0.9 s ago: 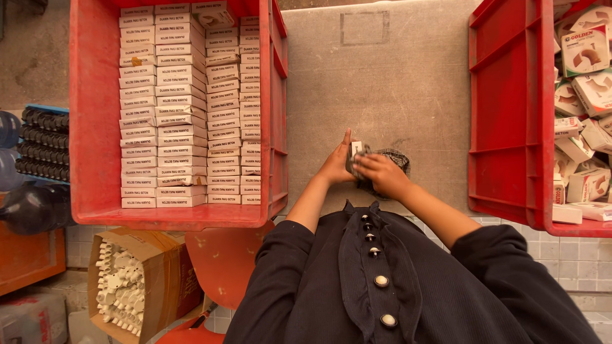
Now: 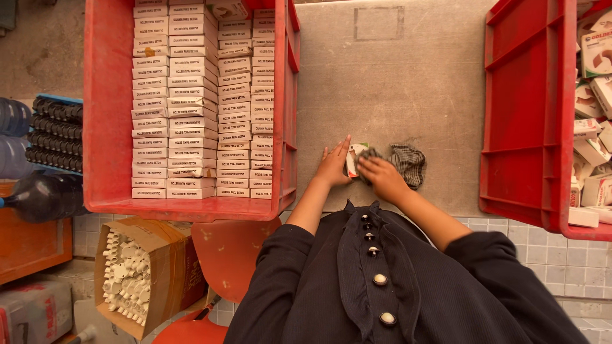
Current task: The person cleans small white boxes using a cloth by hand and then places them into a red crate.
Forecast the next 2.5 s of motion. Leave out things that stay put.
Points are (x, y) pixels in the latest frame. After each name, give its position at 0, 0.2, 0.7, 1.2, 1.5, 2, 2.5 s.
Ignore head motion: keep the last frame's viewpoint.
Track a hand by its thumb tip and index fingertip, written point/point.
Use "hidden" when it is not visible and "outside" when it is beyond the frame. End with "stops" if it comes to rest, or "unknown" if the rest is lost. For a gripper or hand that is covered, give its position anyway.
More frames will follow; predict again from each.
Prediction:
small white box: (357, 161) (357, 159) (354, 160) (352, 163) (347, 168) (353, 152) (332, 94)
dark checkered cloth: (400, 163) (400, 160) (394, 159) (394, 159) (386, 167) (381, 157) (334, 170)
left hand: (351, 183)/(348, 135) (352, 182)/(349, 134) (351, 182)/(346, 134) (350, 182)/(340, 133) (350, 180)/(340, 134) (352, 176)/(332, 130) (347, 153)/(302, 98)
right hand: (375, 174)/(355, 166) (376, 170)/(358, 167) (373, 173)/(353, 160) (354, 154)/(350, 139) (351, 184)/(340, 170) (390, 156)/(392, 146) (380, 101)/(357, 111)

